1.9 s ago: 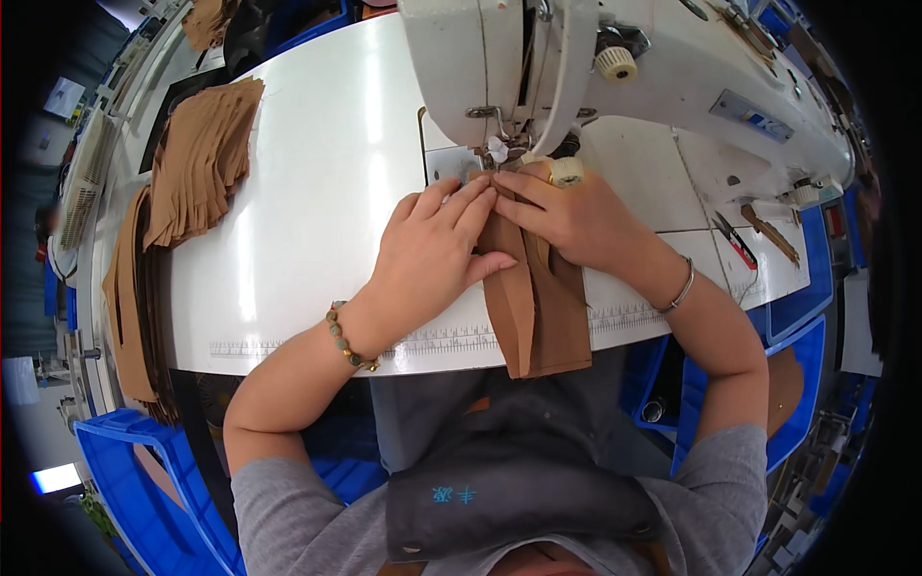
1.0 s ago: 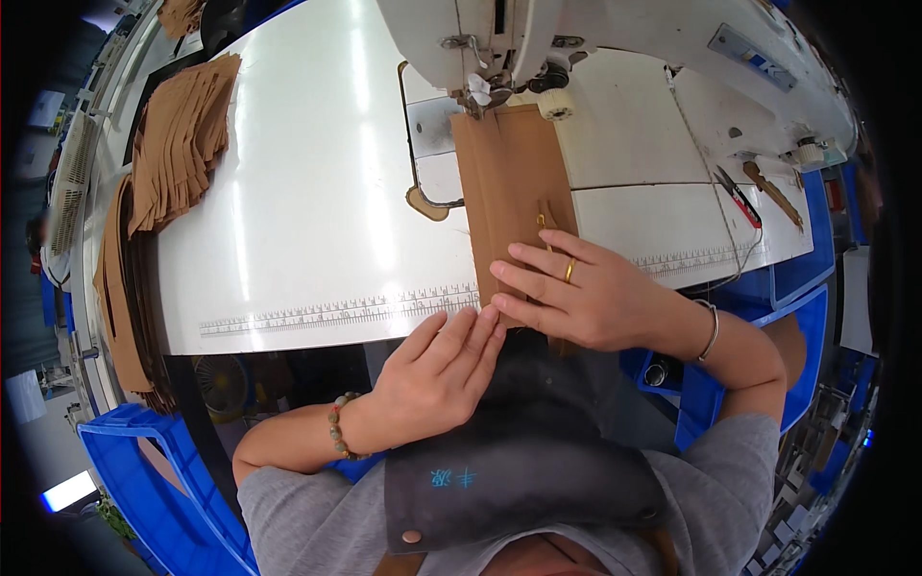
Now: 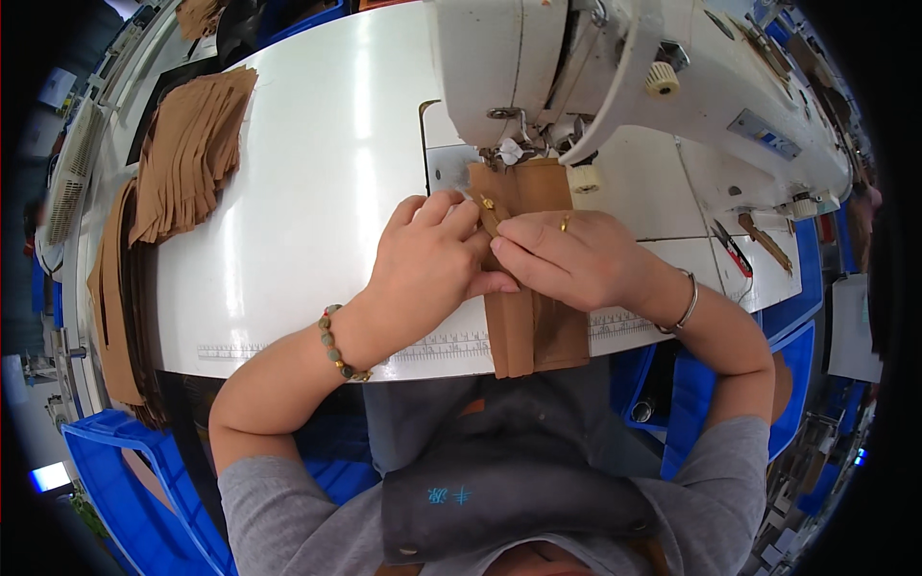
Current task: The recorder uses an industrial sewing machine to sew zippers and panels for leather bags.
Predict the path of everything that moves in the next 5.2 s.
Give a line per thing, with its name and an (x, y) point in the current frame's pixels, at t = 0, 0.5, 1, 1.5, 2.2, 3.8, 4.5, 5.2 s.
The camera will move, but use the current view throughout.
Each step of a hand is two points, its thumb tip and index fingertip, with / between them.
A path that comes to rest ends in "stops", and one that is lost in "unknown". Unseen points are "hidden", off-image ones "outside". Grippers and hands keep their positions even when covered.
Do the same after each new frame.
folded brown fabric pocket piece: (536, 281) (541, 279) (541, 283) (540, 282) (539, 282) (502, 258) (506, 239) (507, 238)
gold zipper with brown tape: (497, 238) (519, 281) (510, 280) (509, 280) (505, 278) (465, 253) (475, 236) (477, 229)
left hand: (501, 286)/(486, 229) (488, 282)/(495, 193) (474, 280)/(486, 203) (476, 280)/(482, 203) (476, 275)/(481, 194) (475, 259)/(464, 182) (452, 268)/(478, 232) (460, 318)/(481, 264)
right hand: (513, 270)/(518, 249) (518, 255)/(506, 235) (513, 234)/(502, 209) (518, 242)/(502, 215) (514, 247)/(492, 210) (503, 292)/(508, 268) (475, 354)/(493, 348) (464, 356)/(482, 354)

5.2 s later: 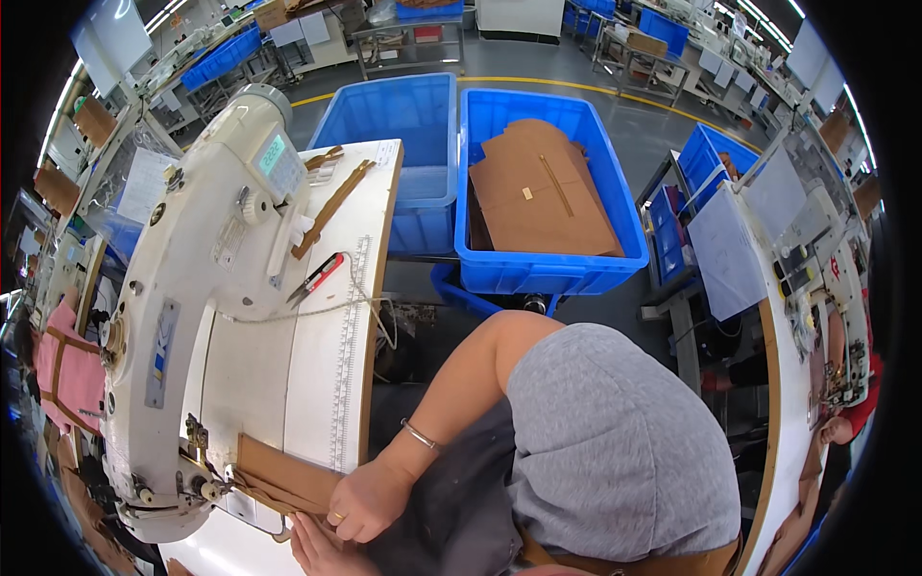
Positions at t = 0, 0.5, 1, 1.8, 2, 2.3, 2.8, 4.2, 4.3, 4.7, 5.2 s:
folded brown fabric pocket piece: (291, 481) (290, 479) (291, 480) (299, 484) (299, 491) (310, 490) (299, 486) stops
left hand: (338, 531)/(298, 511) (337, 530)/(303, 510) (335, 528)/(306, 509) (367, 529)/(314, 502) (372, 525)/(314, 500) (370, 529)/(316, 505) (354, 524)/(307, 514) (321, 532)/(292, 509) (322, 530)/(292, 507) (328, 527)/(299, 509) (349, 520)/(304, 512)
right hand: (368, 536)/(368, 524) (368, 534)/(370, 521) (371, 532)/(367, 523) (372, 507)/(356, 502) (299, 485)/(277, 482) (298, 495)/(278, 487) (356, 450)/(358, 441) (414, 469)/(375, 442) (405, 460)/(371, 431) (455, 386)/(445, 380) (474, 392)/(487, 407)

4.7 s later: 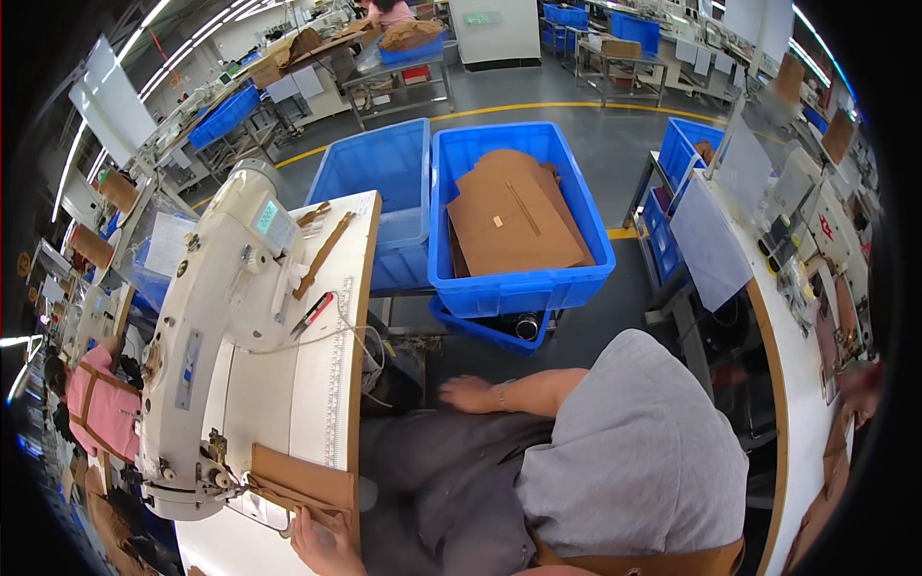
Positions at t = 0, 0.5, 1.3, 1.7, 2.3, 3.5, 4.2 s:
folded brown fabric pocket piece: (303, 485) (303, 485) (303, 485) (303, 485) (306, 484) (325, 482) (300, 480)
left hand: (332, 529)/(305, 511) (349, 521)/(309, 513) (358, 518)/(315, 504) (349, 528)/(314, 504) (354, 528)/(316, 503) (350, 521)/(333, 506) (350, 519)/(331, 507)
right hand: (457, 407)/(448, 402) (469, 408)/(487, 424) (408, 433)/(390, 416) (400, 388)/(408, 386) (292, 490)/(272, 487) (310, 502)/(283, 493) (364, 499)/(346, 502)

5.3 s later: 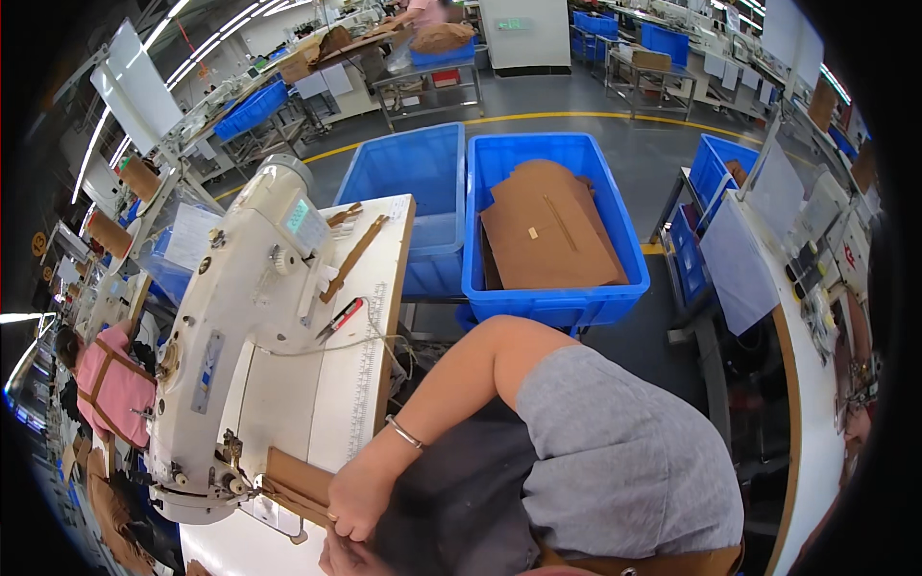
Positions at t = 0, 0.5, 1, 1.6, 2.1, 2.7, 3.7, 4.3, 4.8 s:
folded brown fabric pocket piece: (303, 487) (300, 486) (298, 485) (312, 495) (313, 493) (316, 498) (319, 494) stops
gold zipper with brown tape: (297, 503) (296, 503) (295, 501) (310, 511) (312, 510) (320, 507) stops
left hand: (349, 540)/(328, 528) (349, 541)/(330, 530) (350, 542)/(332, 532) (356, 539)/(333, 521) (369, 536)/(346, 521) (386, 535)/(355, 520) (412, 527)/(367, 521) outside unknown
right hand: (367, 532)/(361, 524) (365, 531)/(359, 524) (370, 538)/(360, 524) (371, 504)/(357, 512) (392, 515)/(374, 522) (325, 505)/(313, 498) (344, 510)/(292, 493) (349, 502)/(287, 484) (348, 502)/(287, 485)

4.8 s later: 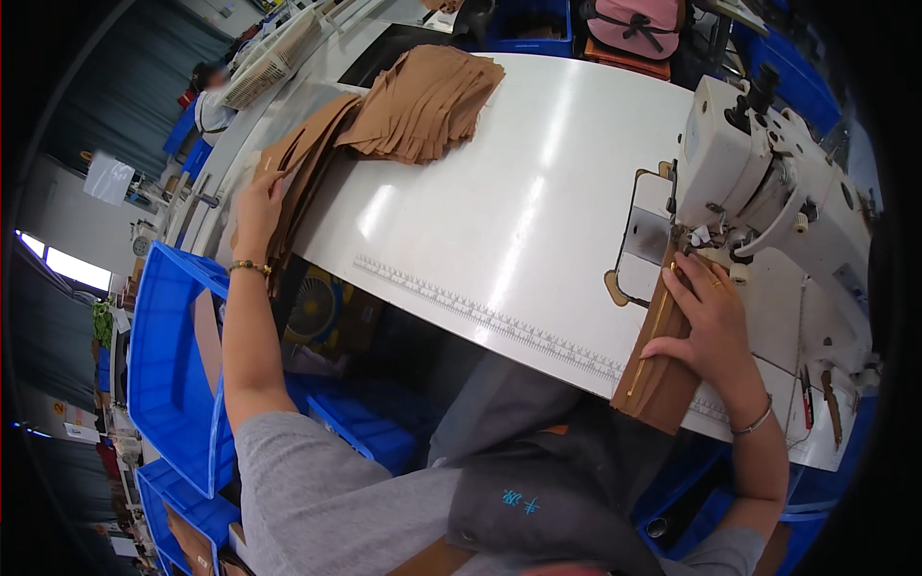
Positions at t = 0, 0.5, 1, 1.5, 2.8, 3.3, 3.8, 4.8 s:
folded brown fabric pocket piece: (674, 353) (674, 353) (669, 394) (679, 402) stops
gold zipper with brown tape: (650, 334) (650, 334) hidden hidden (636, 351) (646, 334) stops
large brown leather panel with slot: (281, 180) (248, 173) (594, 348) (590, 378) (605, 329) stops
left hand: (283, 180)/(281, 173) (251, 108)/(249, 97) (595, 440)/(634, 393) (636, 325)/(658, 266) (651, 236)/(650, 214) (638, 286)/(651, 233) unknown
right hand: (642, 355)/(673, 272) (638, 355)/(670, 273) (639, 348)/(663, 273) (654, 327)/(666, 276) (673, 331)/(677, 301) (658, 336)/(665, 274) (657, 335)/(663, 275) (666, 332)/(672, 297)

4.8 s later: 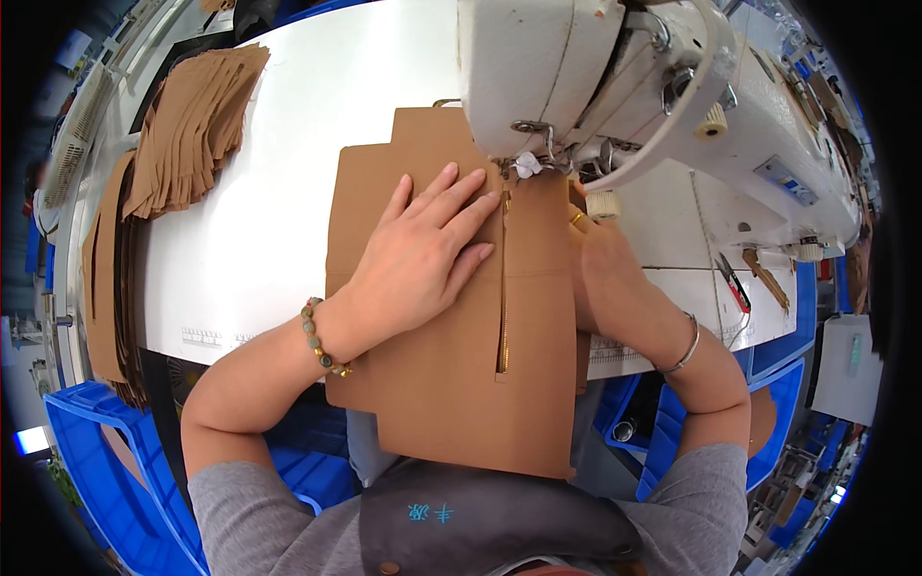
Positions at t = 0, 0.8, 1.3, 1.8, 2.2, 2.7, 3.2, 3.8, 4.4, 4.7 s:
folded brown fabric pocket piece: (583, 360) (585, 356) (586, 357) (588, 353) (589, 349) (590, 345) (589, 348) (589, 345) stops
left hand: (479, 249)/(490, 194) (478, 254)/(496, 203) (481, 255)/(498, 200) (486, 254)/(497, 200) (495, 265)/(497, 201) (497, 270)/(497, 202) (495, 267)/(491, 198) (493, 266)/(493, 200) stops
right hand: (533, 276)/(526, 234) (532, 273)/(522, 223) (534, 276)/(519, 223) (538, 276)/(523, 226) (583, 230)/(588, 202) (521, 267)/(523, 191) (517, 260)/(525, 204) (515, 258)/(514, 191) (514, 258)/(518, 200) (511, 254)/(517, 192)

